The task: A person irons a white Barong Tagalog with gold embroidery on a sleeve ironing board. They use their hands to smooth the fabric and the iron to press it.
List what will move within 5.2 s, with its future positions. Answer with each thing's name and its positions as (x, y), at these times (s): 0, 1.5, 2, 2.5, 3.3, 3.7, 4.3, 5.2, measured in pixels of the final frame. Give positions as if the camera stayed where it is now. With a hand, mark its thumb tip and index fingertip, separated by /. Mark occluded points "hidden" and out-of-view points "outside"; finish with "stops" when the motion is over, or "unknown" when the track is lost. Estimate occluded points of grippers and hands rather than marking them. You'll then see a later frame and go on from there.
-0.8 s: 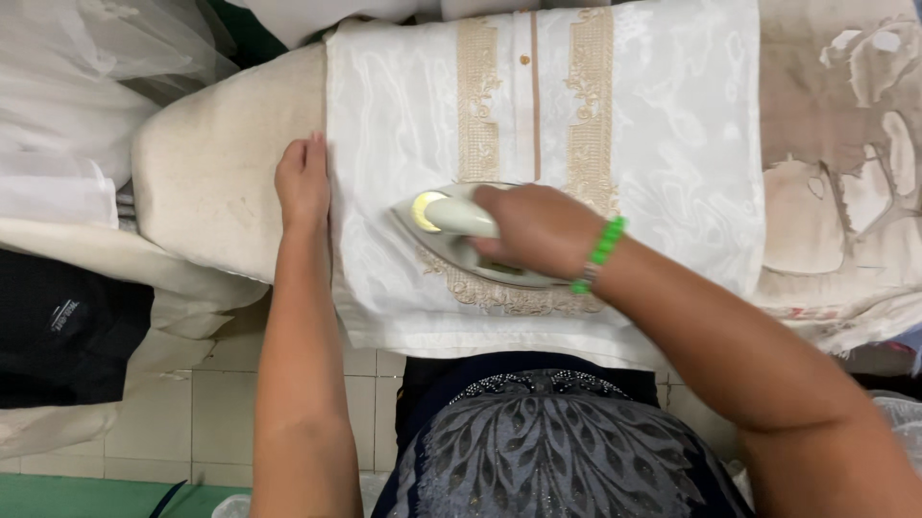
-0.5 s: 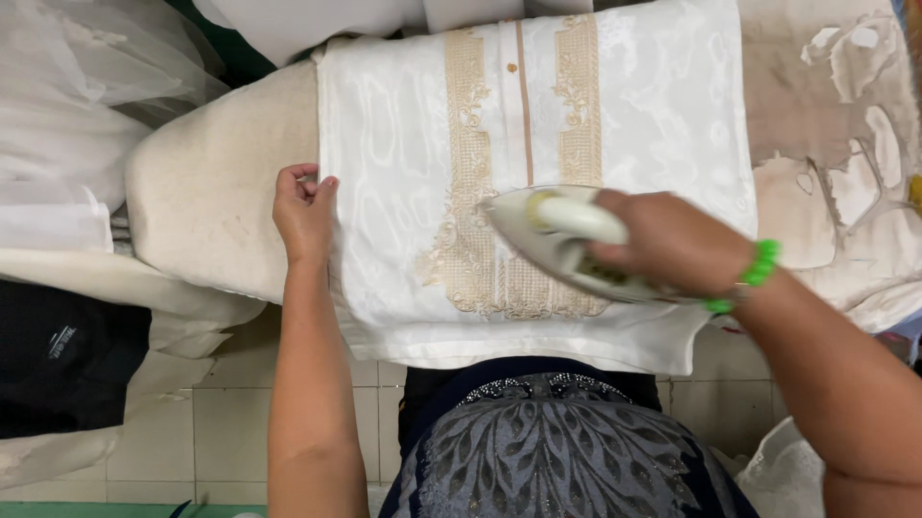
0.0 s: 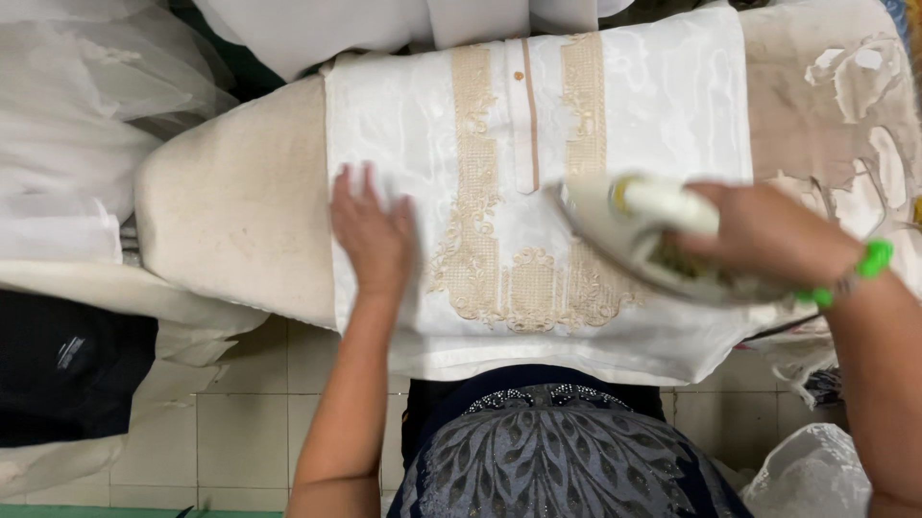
white clothes iron with yellow dial: (663, 239) hidden hidden outside stops
white Barong Tagalog with gold embroidery: (530, 190) (530, 190) (530, 190) (530, 190) (551, 270) (554, 295) (546, 276) (524, 258)
pale lavender-white garment: (389, 24) (389, 24) (389, 24) (389, 24) (389, 24) (389, 24) (389, 24) (469, 16)
left hand: (407, 207)/(370, 176) (536, 255)/(517, 202) (538, 253)/(519, 201) (509, 230)/(489, 187) (418, 363)/(362, 335) (338, 242)/(280, 236) (297, 201)/(291, 174) (560, 58)/outside

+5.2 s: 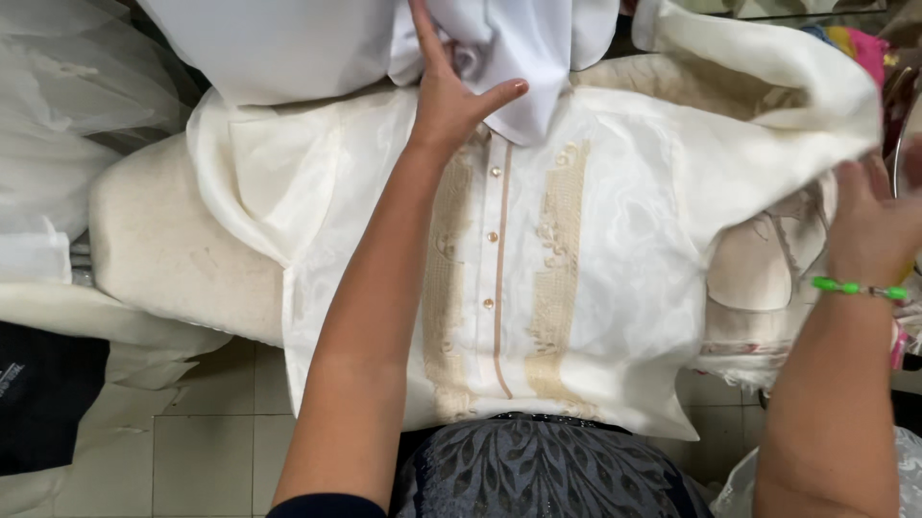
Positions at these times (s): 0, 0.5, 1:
white clothes iron with yellow dial: (909, 151) (826, 243) (744, 334)
left hand: (523, 91)/(412, 9) (515, 221)/(500, 175) (534, 119)/(539, 79)

